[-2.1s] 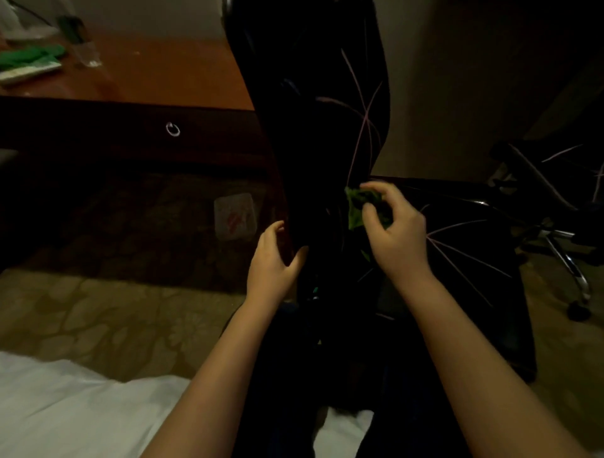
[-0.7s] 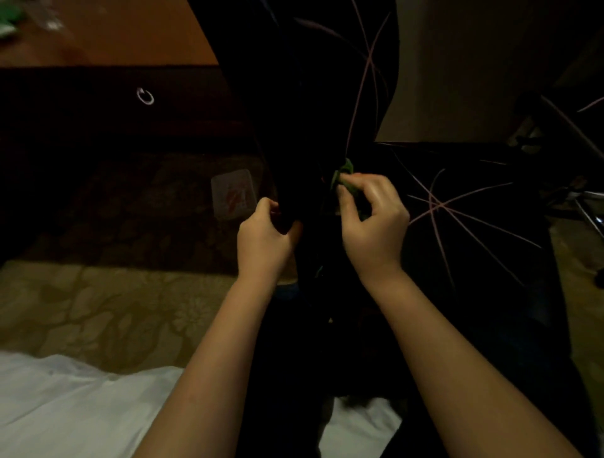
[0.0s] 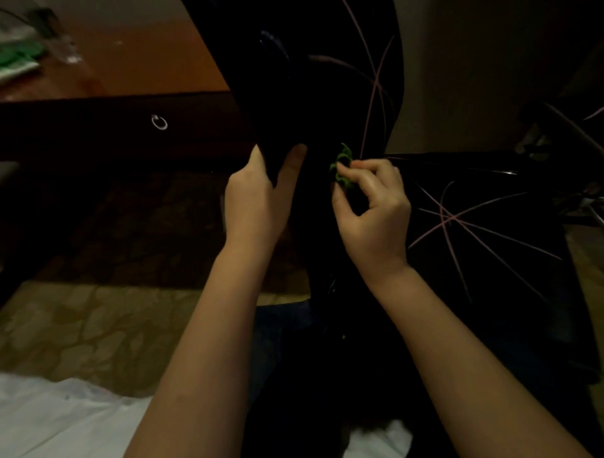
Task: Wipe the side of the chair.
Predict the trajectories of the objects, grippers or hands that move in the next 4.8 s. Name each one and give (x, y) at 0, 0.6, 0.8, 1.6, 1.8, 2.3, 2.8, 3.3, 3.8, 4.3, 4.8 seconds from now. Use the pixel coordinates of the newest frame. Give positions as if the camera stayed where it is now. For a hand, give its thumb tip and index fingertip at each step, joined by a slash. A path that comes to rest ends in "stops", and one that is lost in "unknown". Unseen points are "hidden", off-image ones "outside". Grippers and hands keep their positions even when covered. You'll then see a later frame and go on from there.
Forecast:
small green cloth: (345, 170) (366, 221) (349, 174) (350, 189) (365, 230) (356, 188) (326, 131) (360, 207) (369, 218) (339, 155) (356, 195)
left hand: (291, 143)/(285, 147) (286, 146)/(281, 150) (289, 147)/(283, 152) (286, 150)/(287, 160) (282, 151)/(287, 157) (287, 152)/(287, 158) (289, 152)/(286, 161) (286, 153)/(282, 159) (304, 169)/(303, 185) (297, 171)/(293, 212) (295, 179)/(287, 219)
right hand: (339, 184)/(342, 171) (357, 221)/(357, 214) (344, 179)/(345, 167) (356, 208)/(352, 181) (373, 244)/(364, 219) (359, 197)/(358, 176) (332, 153)/(326, 120) (362, 219)/(358, 200) (367, 222)/(364, 210) (334, 161)/(339, 146) (349, 192)/(354, 192)

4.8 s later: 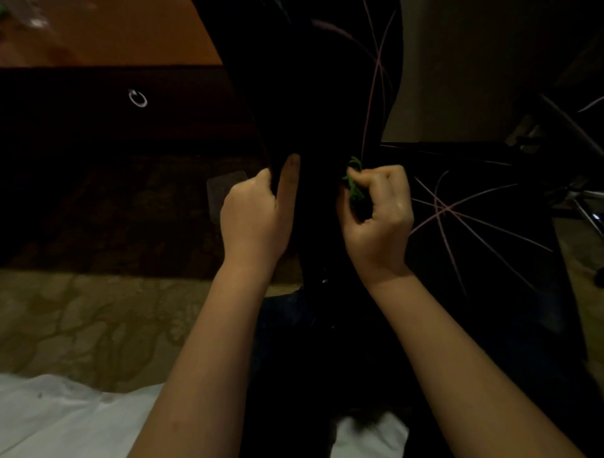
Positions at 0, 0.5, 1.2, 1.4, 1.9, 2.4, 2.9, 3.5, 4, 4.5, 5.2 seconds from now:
small green cloth: (356, 184) (369, 207) (337, 149) (356, 198) (368, 225) (362, 188) (363, 234) (374, 221) (362, 218) (367, 213) (374, 204)
left hand: (291, 164)/(281, 209) (291, 164)/(280, 211) (290, 164)/(285, 206) (292, 167)/(287, 208) (302, 233)/(298, 229) (297, 245)/(301, 252) (299, 248)/(299, 249) (297, 249)/(302, 247) (302, 254)/(298, 246) stops
right hand: (349, 180)/(353, 181) (360, 201)/(361, 198) (342, 172)/(343, 131) (359, 219)/(360, 185) (370, 235)/(369, 203) (353, 229)/(360, 191) (347, 262)/(357, 231) (377, 225)/(370, 207) (364, 235)/(358, 218) (343, 269)/(346, 247) (370, 220)/(382, 200)

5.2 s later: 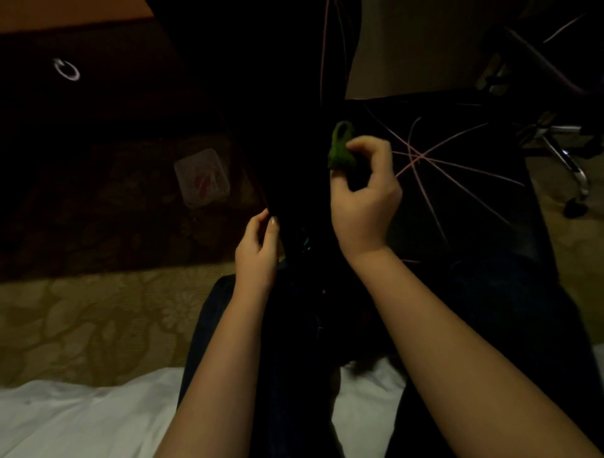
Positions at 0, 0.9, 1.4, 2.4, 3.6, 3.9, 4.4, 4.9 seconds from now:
small green cloth: (342, 149) (329, 202) (332, 204) (340, 210) (349, 155) (357, 181) (344, 219) (342, 216)
left hand: (272, 218)/(272, 208) (272, 218)/(271, 208) (265, 218)/(268, 205) (267, 217)/(273, 209) (271, 227)/(278, 218) stops
right hand: (340, 168)/(349, 143) (323, 224)/(323, 214) (331, 233)/(332, 209) (336, 205)/(335, 191) (350, 172)/(351, 156) (352, 196)/(351, 186) (335, 220)/(334, 211) (331, 218)/(332, 210)

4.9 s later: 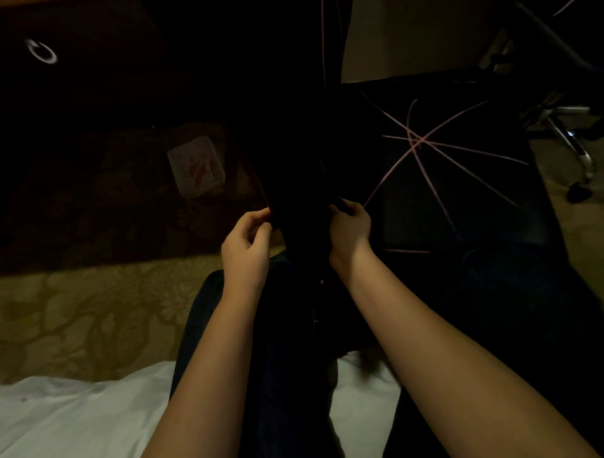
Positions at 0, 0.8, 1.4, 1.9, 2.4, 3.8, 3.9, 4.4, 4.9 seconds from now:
small green cloth: (340, 206) (352, 152) (338, 212) (343, 206) (341, 138) (351, 193) (353, 177) outside outside
left hand: (265, 222)/(273, 206) (267, 220)/(274, 208) (261, 218)/(271, 208) (263, 220)/(272, 205) (268, 220)/(274, 204) (267, 220)/(261, 187) (261, 217)/(258, 185) outside outside
right hand: (328, 208)/(329, 200) (348, 175)/(351, 164) (325, 212)/(327, 204) (331, 207)/(333, 199) (336, 155)/(339, 137) (340, 189)/(340, 181) (339, 177)/(340, 166) outside outside

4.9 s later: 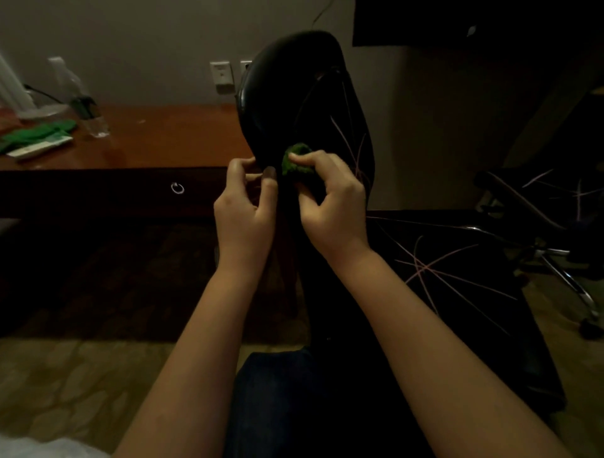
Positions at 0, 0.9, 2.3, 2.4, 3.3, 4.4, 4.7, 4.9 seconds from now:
small green cloth: (298, 162) (342, 241) (350, 306) (355, 301) (339, 317) (320, 334) (323, 330) (323, 320)
left hand: (267, 174)/(263, 169) (287, 225)/(292, 217) (292, 313)/(297, 296) (296, 320)/(300, 304) stops
right hand: (306, 191)/(298, 165) (340, 252)/(337, 234) (343, 305)/(345, 293) (347, 299)/(350, 286) (329, 317)/(332, 308) (315, 337)/(319, 324) (317, 333)/(320, 320) (319, 324)/(321, 309)

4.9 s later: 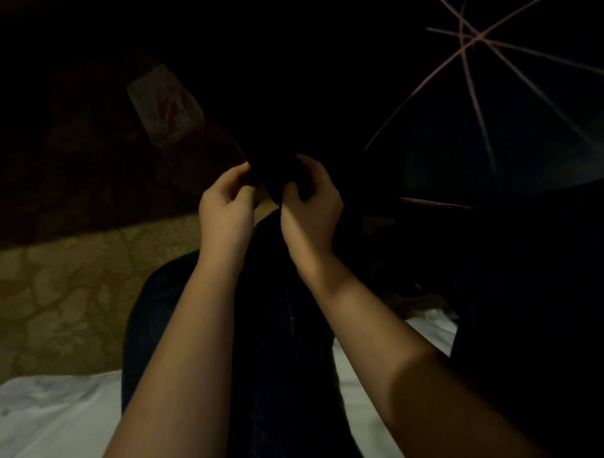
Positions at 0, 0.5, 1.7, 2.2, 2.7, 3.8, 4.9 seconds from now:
small green cloth: (300, 177) (318, 196) hidden (311, 195) (334, 197) hidden hidden
left hand: (249, 187)/(253, 161) (258, 197)/(266, 179) (262, 198)/(272, 172) (264, 202)/(269, 171) (275, 218)/(282, 183) (268, 214)/(288, 195) (276, 230)/(284, 188)
right hand: (294, 186)/(294, 158) (307, 202)/(306, 173) (299, 212)/(295, 210) (305, 199)/(297, 181) (323, 201)/(316, 175) (318, 218)/(316, 214) (314, 207)/(308, 213)

